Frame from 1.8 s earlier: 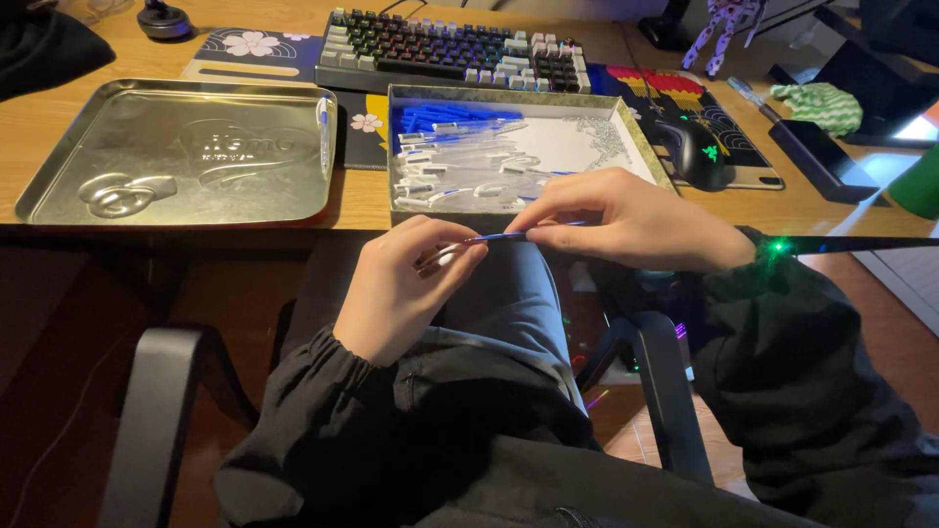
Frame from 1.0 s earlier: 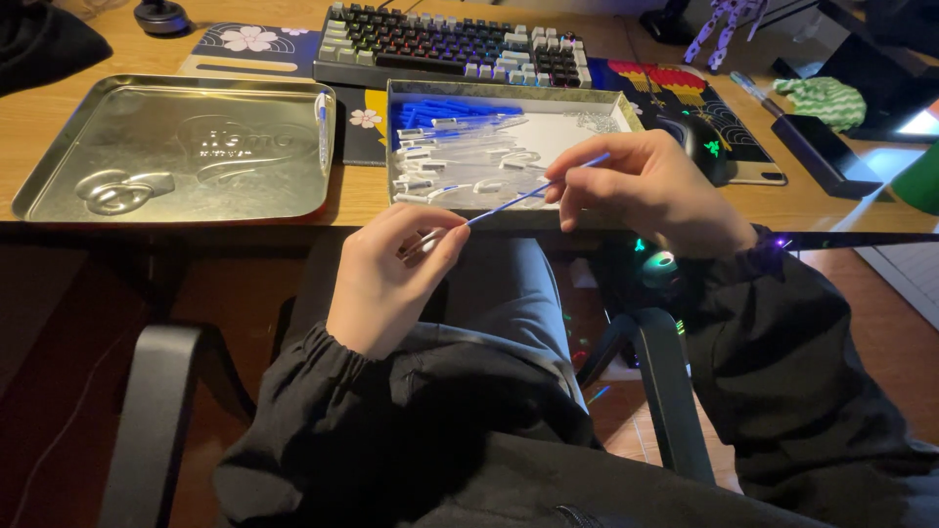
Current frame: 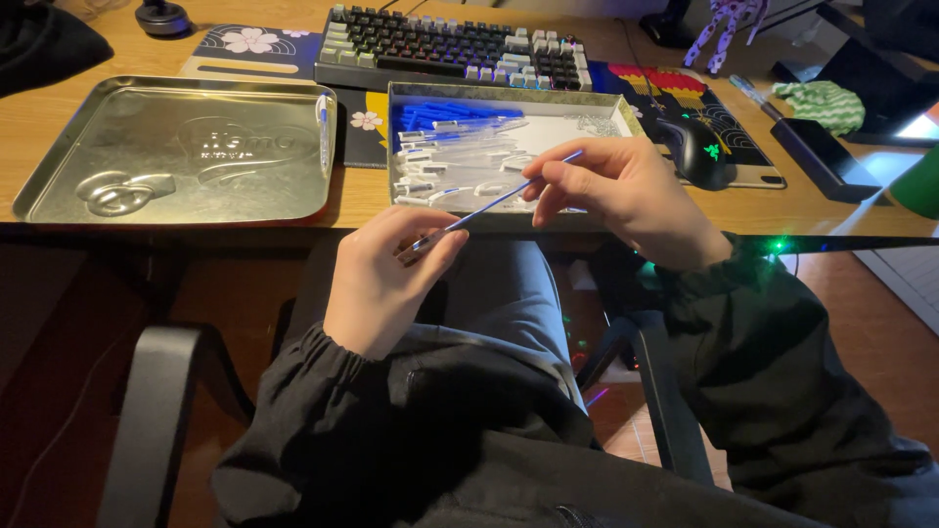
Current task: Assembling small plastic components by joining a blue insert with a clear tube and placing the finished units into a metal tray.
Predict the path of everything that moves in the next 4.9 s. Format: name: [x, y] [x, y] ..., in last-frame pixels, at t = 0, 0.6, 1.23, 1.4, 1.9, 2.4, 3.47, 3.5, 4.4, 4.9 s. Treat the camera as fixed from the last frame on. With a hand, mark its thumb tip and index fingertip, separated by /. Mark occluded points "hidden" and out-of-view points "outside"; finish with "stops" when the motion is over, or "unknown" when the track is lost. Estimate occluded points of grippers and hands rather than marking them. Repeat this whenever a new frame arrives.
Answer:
clear pen barrel with white clip: [417, 248] [418, 249] [430, 254] [427, 253] [420, 248] [414, 244] [414, 241] [412, 239] [393, 237] [393, 238]
blue plastic plunger insert: hidden hidden hidden hidden hidden hidden [545, 100] [533, 118] [460, 187] [440, 202]
left hand: [461, 238]/[462, 223] [464, 242]/[465, 231] [468, 254]/[469, 239] [461, 252]/[464, 237] [455, 247]/[455, 232] [447, 245]/[447, 230] [450, 231]/[449, 220] [449, 228]/[447, 216] [436, 218]/[428, 212] [435, 217]/[425, 208]
right hand: [548, 170]/[527, 166] [542, 183]/[522, 184] [479, 108]/[470, 110] [473, 110]/[462, 112] [454, 114]/[456, 114] [447, 116]/[457, 117] [500, 119]/[513, 116] [490, 139]/[504, 129] [436, 193]/[438, 187] [458, 179]/[452, 176]

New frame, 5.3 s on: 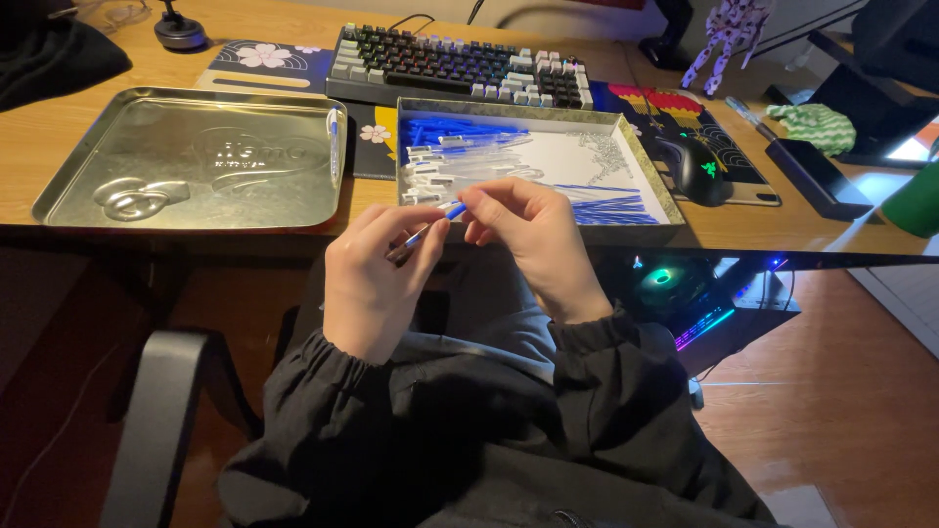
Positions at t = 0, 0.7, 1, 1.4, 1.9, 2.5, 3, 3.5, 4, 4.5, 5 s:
clear pen barrel with white clip: [406, 246] [439, 251] [448, 256] [449, 250] [410, 229] [479, 263] [483, 259] [307, 215] [253, 149] [305, 144] [322, 140]
left hand: [443, 225]/[444, 216] [469, 245]/[474, 229] [473, 256]/[476, 247] [468, 245]/[478, 226] [436, 230]/[438, 216] [504, 264]/[506, 244] [498, 270]/[499, 253] [285, 147]/[282, 137] [225, 144]/[224, 149] [300, 170]/[301, 165] [328, 166]/[325, 172]
right hand: [465, 195]/[461, 193] [468, 208]/[448, 163] [481, 208]/[464, 152] [499, 205]/[485, 133] [572, 167]/[545, 139] [538, 225]/[475, 177] [552, 222]/[502, 170] [568, 205]/[521, 176] [544, 213]/[501, 194] [540, 218]/[501, 202] [538, 210]/[508, 209]

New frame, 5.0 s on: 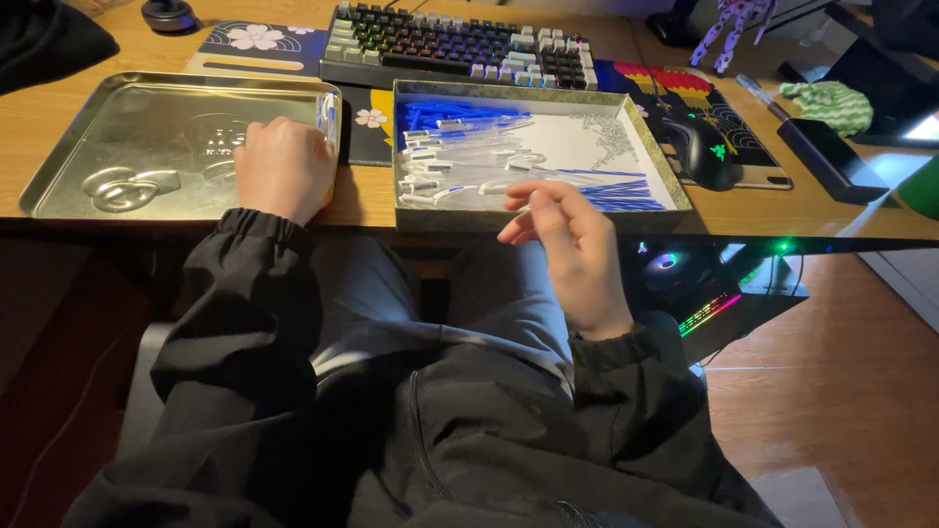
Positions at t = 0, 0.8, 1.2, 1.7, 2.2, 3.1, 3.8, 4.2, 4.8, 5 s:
clear pen barrel with white clip: hidden hidden hidden hidden [498, 181] [460, 288] [463, 292] [463, 250] stops
left hand: [325, 152]/[322, 158] [451, 148]/[452, 151] [448, 144]/[447, 148] [493, 190]/[492, 176] [490, 184]/[482, 179] [470, 226]/[469, 224] [486, 247]/[489, 235] [492, 251]/[473, 249] [490, 245]/[500, 225] [492, 251]/[503, 227]
right hand: [539, 195]/[508, 195] [647, 134]/[617, 144] [636, 135]/[610, 148] [531, 201]/[533, 183] [546, 188]/[543, 179] [605, 157]/[613, 158] [618, 148]/[606, 145] [648, 139]/[629, 114] [526, 248]/[492, 164] [523, 239]/[493, 145]

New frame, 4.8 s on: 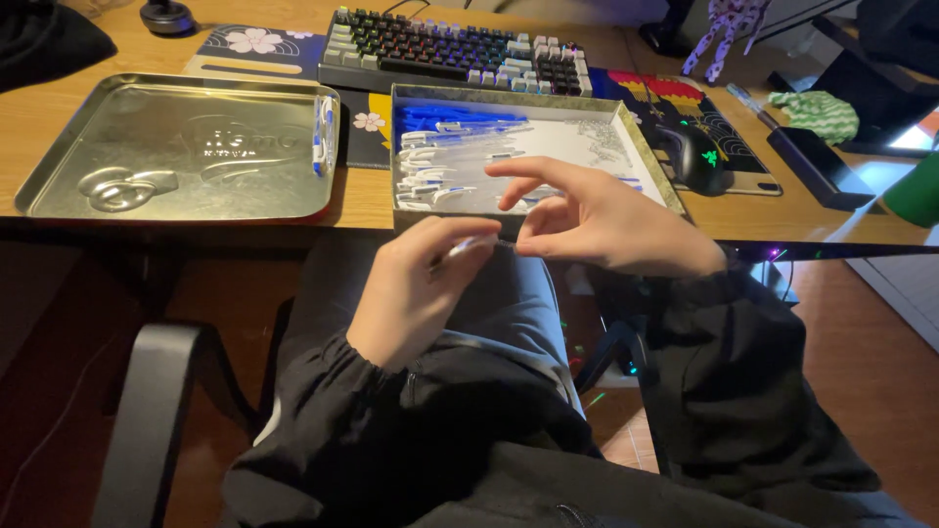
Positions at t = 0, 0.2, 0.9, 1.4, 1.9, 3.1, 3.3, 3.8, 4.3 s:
clear pen barrel with white clip: [461, 251] [460, 256] [464, 265] [457, 260] [446, 251] [439, 257] [446, 259] [473, 279] [465, 274]
left hand: [487, 249]/[497, 229] [489, 255]/[499, 231] [497, 261]/[509, 237] [490, 252]/[490, 212] [476, 248]/[482, 231] [471, 254]/[478, 242] [474, 259]/[480, 247] [499, 279]/[506, 270] [487, 277]/[497, 259]
right hand: [523, 252]/[489, 169] [520, 243]/[491, 150] [518, 245]/[488, 137] [503, 239]/[474, 142] [469, 99]/[492, 107] [471, 84]/[473, 86] [560, 140]/[577, 150] [619, 213]/[619, 217] [617, 222]/[615, 201]

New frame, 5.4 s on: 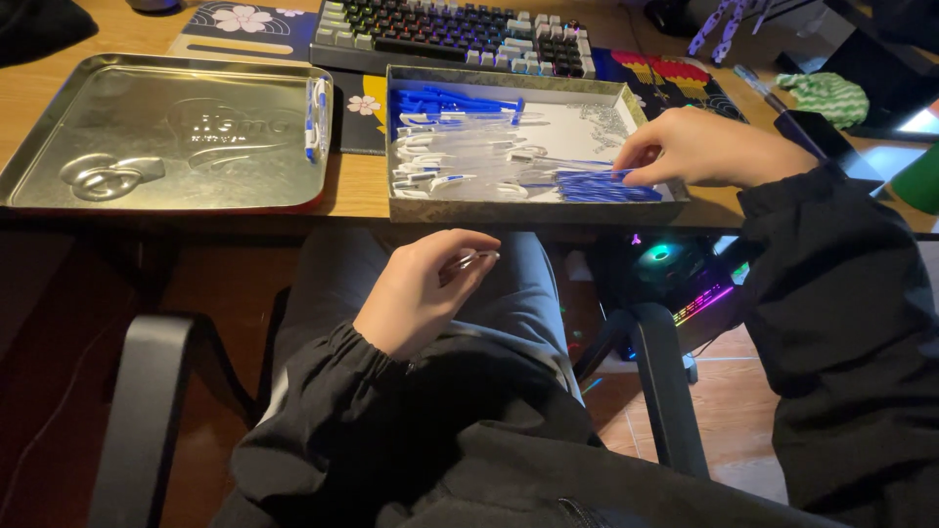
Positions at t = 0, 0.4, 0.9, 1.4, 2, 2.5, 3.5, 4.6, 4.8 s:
clear pen barrel with white clip: [462, 263] [462, 262] [455, 249] [442, 238] [441, 243] [436, 240] [434, 235] [447, 255] [447, 255]
thin blue ink refill: [605, 175] [594, 172] [592, 134] [513, 209] [515, 209] [512, 216] [502, 204] hidden hidden
blue plastic plunger insert: hidden hidden hidden hidden hidden hidden [557, 188] [528, 217] [515, 225]
left hand: [492, 264]/[497, 254] [490, 264]/[497, 254] [482, 247]/[492, 230] [480, 229]/[490, 211] [477, 235]/[479, 226] [471, 235]/[468, 228] [472, 229]/[476, 219] [496, 241]/[502, 225] [501, 236]/[509, 221]
right hand: [628, 180]/[623, 182] [624, 170]/[619, 171] [596, 144]/[581, 135] [554, 214]/[533, 212] [559, 199]/[540, 199] [555, 216]/[534, 217] [523, 215]/[490, 184] [551, 178]/[547, 163] [537, 187]/[535, 173]

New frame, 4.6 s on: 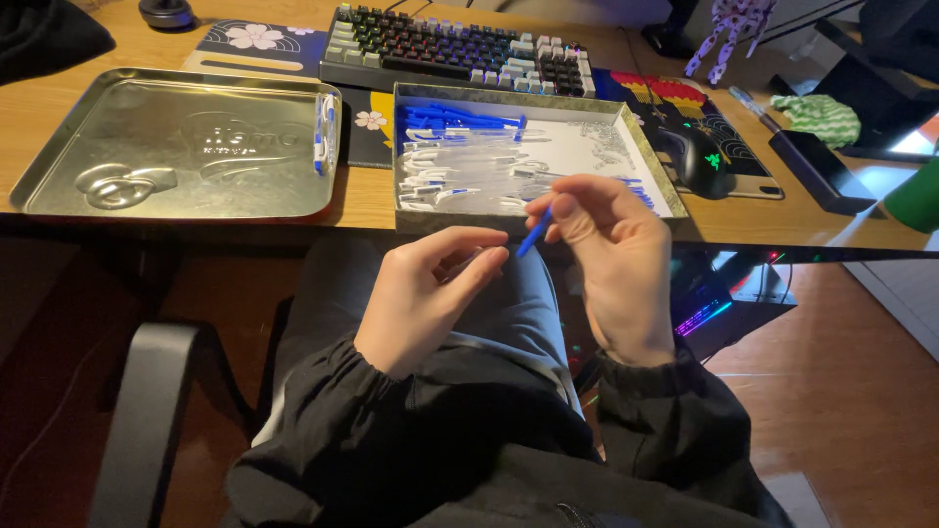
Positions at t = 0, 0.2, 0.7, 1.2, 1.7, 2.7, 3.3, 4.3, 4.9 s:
clear pen barrel with white clip: [453, 268] [454, 268] [460, 273] hidden hidden [474, 249] [450, 220] [478, 248] [295, 122]
blue plastic plunger insert: [534, 233] [521, 241] [532, 232] [521, 228] [514, 234] [534, 226] hidden hidden hidden
left hand: [502, 256]/[508, 241] [507, 251]/[515, 236] [513, 255]/[522, 240] [507, 248]/[509, 234] [512, 253]/[510, 232] [483, 260]/[490, 235] [452, 234]/[457, 223] [488, 258]/[488, 250] [298, 133]/[296, 117]
right hand: [557, 196]/[552, 182] [543, 204]/[541, 191] [552, 206]/[550, 194] [539, 222]/[535, 208] [522, 229]/[529, 214] [539, 222]/[539, 220] [634, 180]/[611, 166] [591, 200]/[583, 170] [630, 193]/[632, 162]

